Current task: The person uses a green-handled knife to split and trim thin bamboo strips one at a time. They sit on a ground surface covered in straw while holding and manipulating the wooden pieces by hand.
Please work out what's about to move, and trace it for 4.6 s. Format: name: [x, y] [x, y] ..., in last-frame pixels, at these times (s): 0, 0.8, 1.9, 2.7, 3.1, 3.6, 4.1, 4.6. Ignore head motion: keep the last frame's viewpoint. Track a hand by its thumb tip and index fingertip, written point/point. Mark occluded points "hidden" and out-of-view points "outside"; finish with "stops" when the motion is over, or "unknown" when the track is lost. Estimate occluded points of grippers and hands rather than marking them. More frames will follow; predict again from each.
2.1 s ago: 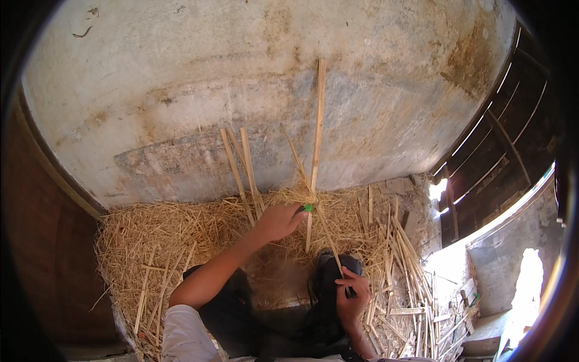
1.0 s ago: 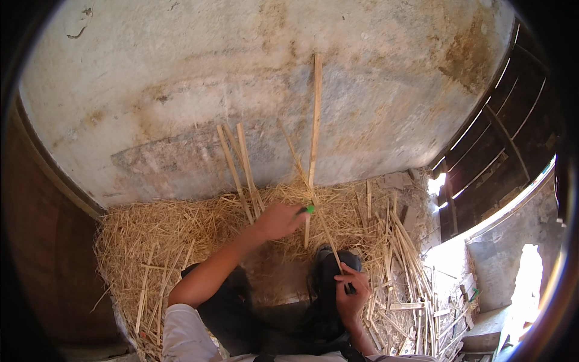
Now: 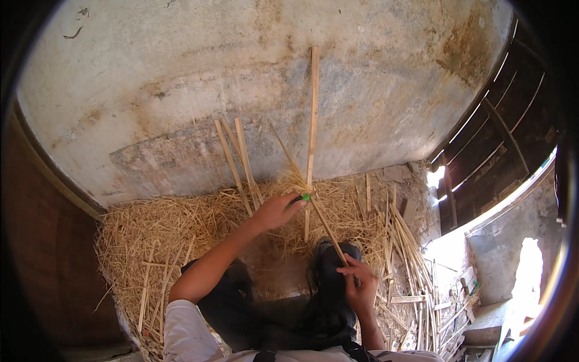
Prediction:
green and black handled knife: [302, 197] [299, 197] [273, 181] [277, 185] [283, 185] [293, 195] [303, 201] [308, 206]
thin bamboo strip with frayed shavings: [310, 195] [310, 199] [415, 177] [460, 205] [440, 192] [362, 165] [320, 172] [317, 181]
left hand: [304, 202]/[298, 204] [302, 205]/[295, 203] [278, 186]/[271, 183] [282, 192]/[274, 185] [288, 193]/[279, 185] [295, 204]/[288, 195] [304, 208]/[296, 204] [308, 212]/[299, 209]
right hand: [348, 272]/[341, 269] [353, 273]/[354, 258] [407, 236]/[401, 232] [414, 204]/[404, 204] [409, 202]/[399, 203] [374, 237]/[374, 232] [354, 255]/[353, 247] [351, 261]/[355, 247]

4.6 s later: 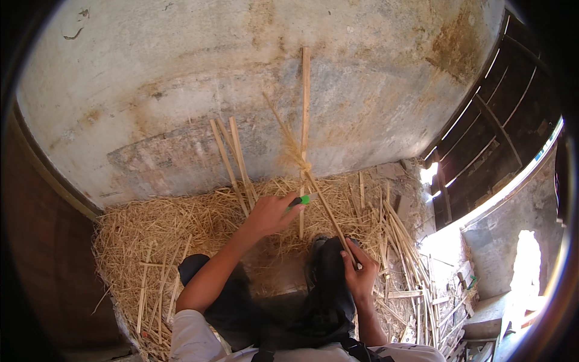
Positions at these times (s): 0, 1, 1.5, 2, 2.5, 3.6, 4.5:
green and black handled knife: [301, 200] [301, 204] [293, 193] [296, 200] [301, 204] [291, 191] [289, 186]
thin bamboo strip with frayed shavings: [309, 176] [298, 181] stops
left hand: [302, 206]/[292, 204] [303, 210]/[296, 203] [295, 198]/[287, 193] [298, 204]/[288, 202] [300, 205]/[291, 203] [296, 200]/[287, 194] [293, 195]/[284, 194]
right hand: [346, 253]/[349, 239] [335, 253]/[336, 245] stops

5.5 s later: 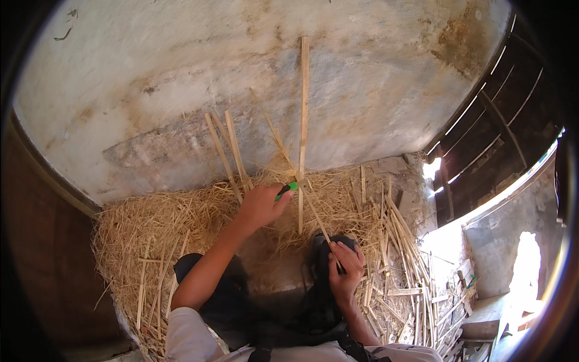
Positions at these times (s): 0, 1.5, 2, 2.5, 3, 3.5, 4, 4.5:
green and black handled knife: [289, 186] [295, 197] [296, 198] [289, 187] [283, 181] [289, 186] [291, 193] [293, 192]
left hand: [293, 193]/[284, 189] [295, 200]/[284, 201] [295, 200]/[284, 194] [291, 196]/[281, 196] [288, 191]/[277, 191] [291, 194]/[282, 194] [294, 201]/[285, 200] [296, 201]/[284, 201]

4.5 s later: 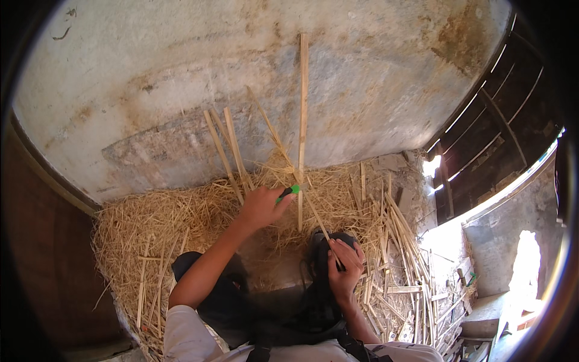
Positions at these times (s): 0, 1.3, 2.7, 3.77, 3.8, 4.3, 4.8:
green and black handled knife: [291, 190] [281, 180] [280, 179] [289, 190] [295, 197] [300, 201] [300, 202]
left hand: [295, 198]/[283, 199] [286, 190]/[276, 190] [286, 189]/[275, 188] [294, 198]/[284, 199] [297, 204]/[288, 203] stops

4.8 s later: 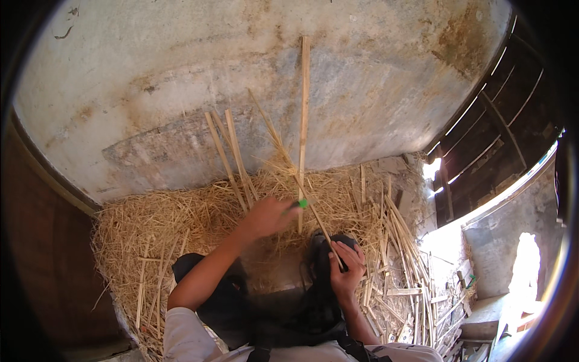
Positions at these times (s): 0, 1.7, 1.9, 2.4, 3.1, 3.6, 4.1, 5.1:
green and black handled knife: [299, 204] [290, 190] [296, 200] [293, 195] [293, 195] [300, 206] [299, 206] [293, 197]

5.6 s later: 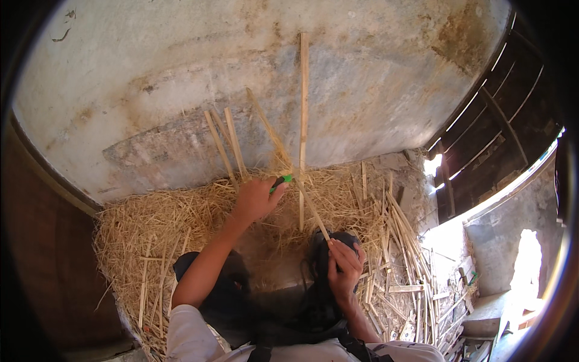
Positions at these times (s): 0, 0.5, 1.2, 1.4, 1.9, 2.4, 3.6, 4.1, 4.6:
green and black handled knife: [283, 180] [285, 180] [289, 187] [285, 182] [290, 189] [306, 216] [308, 218] [306, 213] [299, 202]
left hand: [290, 189]/[277, 191] [290, 188]/[279, 192] [292, 193]/[280, 194] [291, 191]/[278, 194] [293, 197]/[282, 201] [307, 224]/[298, 217] [306, 219]/[296, 218] [304, 213]/[294, 215] [299, 205]/[290, 211]

